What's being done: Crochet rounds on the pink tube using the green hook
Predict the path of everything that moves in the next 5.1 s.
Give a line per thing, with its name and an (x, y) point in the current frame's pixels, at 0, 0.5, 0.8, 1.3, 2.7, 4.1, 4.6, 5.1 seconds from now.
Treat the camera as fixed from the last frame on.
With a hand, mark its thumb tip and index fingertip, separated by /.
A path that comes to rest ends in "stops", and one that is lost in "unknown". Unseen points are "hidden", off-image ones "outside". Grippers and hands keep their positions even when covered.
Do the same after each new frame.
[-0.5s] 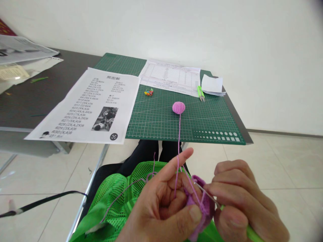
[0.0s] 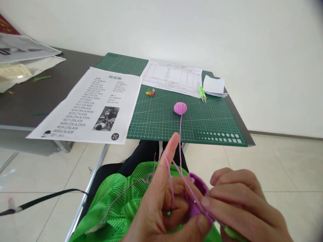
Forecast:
green crochet hook: (231, 232) (223, 219) (210, 209) (214, 210) (214, 224) hidden hidden (210, 213)
pink crocheted tube: (198, 198) (197, 204) (199, 207) (202, 212) (203, 223) (213, 223) (206, 215) (194, 196)
left hand: (215, 214)/(163, 140) (213, 220)/(171, 143) (210, 215)/(183, 144) (207, 211)/(181, 143) (205, 214)/(184, 145) (216, 234)/(190, 149) (216, 219)/(188, 144) (202, 213)/(173, 147)
right hand: (236, 239)/(211, 210) (228, 217)/(211, 214) (225, 198)/(214, 212) (223, 197)/(210, 213) unknown

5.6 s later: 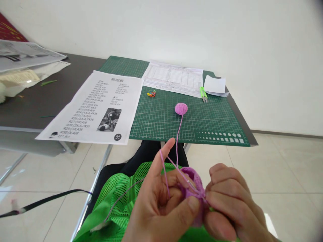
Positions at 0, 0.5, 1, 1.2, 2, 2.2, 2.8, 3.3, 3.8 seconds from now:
green crochet hook: (206, 200) (207, 208) (217, 229) (221, 220) (232, 223) (217, 216) (223, 226) (250, 227) (233, 226)
pink crocheted tube: (193, 194) (192, 203) (198, 203) (202, 207) (192, 185) (187, 179) (200, 213) (200, 213) (192, 197)
left hand: (200, 191)/(173, 141) (203, 200)/(178, 140) (201, 205)/(183, 145) (208, 215)/(189, 148) (202, 190)/(175, 142) (195, 182)/(165, 143) (200, 215)/(186, 152) (209, 214)/(194, 155) (201, 203)/(184, 146)
right hand: (206, 217)/(207, 209) (225, 226)/(208, 215) outside/(213, 231) (237, 226)/(223, 230) (201, 183)/(213, 221) (194, 176)/(201, 209) (221, 223)/(220, 228) (196, 220)/(207, 216) (206, 206)/(195, 191)

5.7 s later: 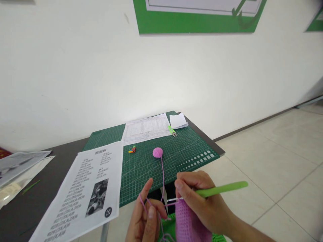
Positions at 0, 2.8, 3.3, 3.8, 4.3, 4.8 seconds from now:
green crochet hook: (208, 192) outside outside (193, 235) outside outside
pink crocheted tube: (191, 223) outside (184, 238) (183, 232) outside outside
right hand: (174, 180)/(191, 204) outside unknown

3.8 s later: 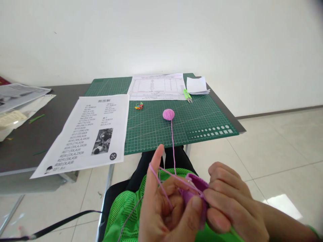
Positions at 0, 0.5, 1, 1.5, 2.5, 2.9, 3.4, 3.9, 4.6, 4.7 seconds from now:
green crochet hook: (208, 202) (236, 227) (224, 223) (248, 225) (246, 206) (228, 215) (248, 229) (276, 211) (238, 204) (240, 205)
pink crocheted tube: (195, 195) (207, 221) (214, 222) (211, 217) (204, 211) (194, 194) (207, 220) (213, 225) (198, 201) (199, 198)
left hand: (198, 189)/(162, 148) (197, 203)/(174, 150) (197, 202)/(173, 151) (205, 211)/(182, 152) (196, 187)/(165, 144) (194, 185)/(157, 150) (202, 217)/(186, 157) (206, 215)/(193, 160) (200, 197)/(177, 151) (198, 188)/(178, 153)
right hand: (213, 219)/(204, 209) outside/(205, 212) outside/(209, 230) (214, 209)/(216, 222) (215, 180)/(222, 208) (202, 183)/(207, 208) (200, 227)/(211, 218) (247, 203)/(246, 222) (215, 187)/(198, 191) (214, 178)/(200, 195)

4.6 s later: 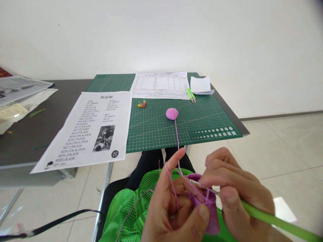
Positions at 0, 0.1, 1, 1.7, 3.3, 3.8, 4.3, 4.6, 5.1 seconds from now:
green crochet hook: (250, 210) (252, 210) (258, 183) (232, 175) hidden (200, 157) (199, 155) (196, 151) (192, 148)
pink crocheted tube: (205, 203) (205, 201) (212, 192) (207, 199) (191, 189) (187, 189) (185, 191) (183, 188) (180, 184)
left hand: (207, 199)/(182, 151) (205, 190)/(182, 152) (187, 173)/(189, 159) unknown
right hand: (226, 190)/(205, 193) (224, 181)/(207, 197) (200, 157)/(220, 184) (209, 200)/(214, 199) outside/(176, 163) outside/(181, 167) (214, 226)/(199, 187) (215, 239)/(192, 191) (220, 239)/(187, 201)

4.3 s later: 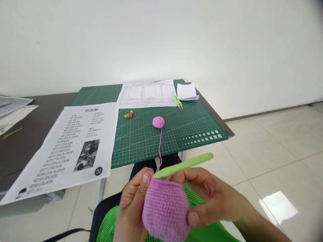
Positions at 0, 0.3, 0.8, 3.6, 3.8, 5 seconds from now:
green crochet hook: (182, 166) (181, 162) (177, 158) (215, 211) (214, 185) (190, 195)
pink crocheted tube: (166, 208) (165, 205) (164, 201) (178, 204) (196, 214) (184, 228)
left hand: (151, 174)/(154, 177) (154, 174)/(156, 176) (151, 169)/(153, 174) (173, 198)/(150, 160) (129, 184)/(135, 186) (147, 186)/(155, 187)
right hand: outside/(181, 202) outside/(175, 207) outside/(171, 220) (179, 193)/(197, 212) (185, 185)/(202, 207) (163, 207)/(176, 225)

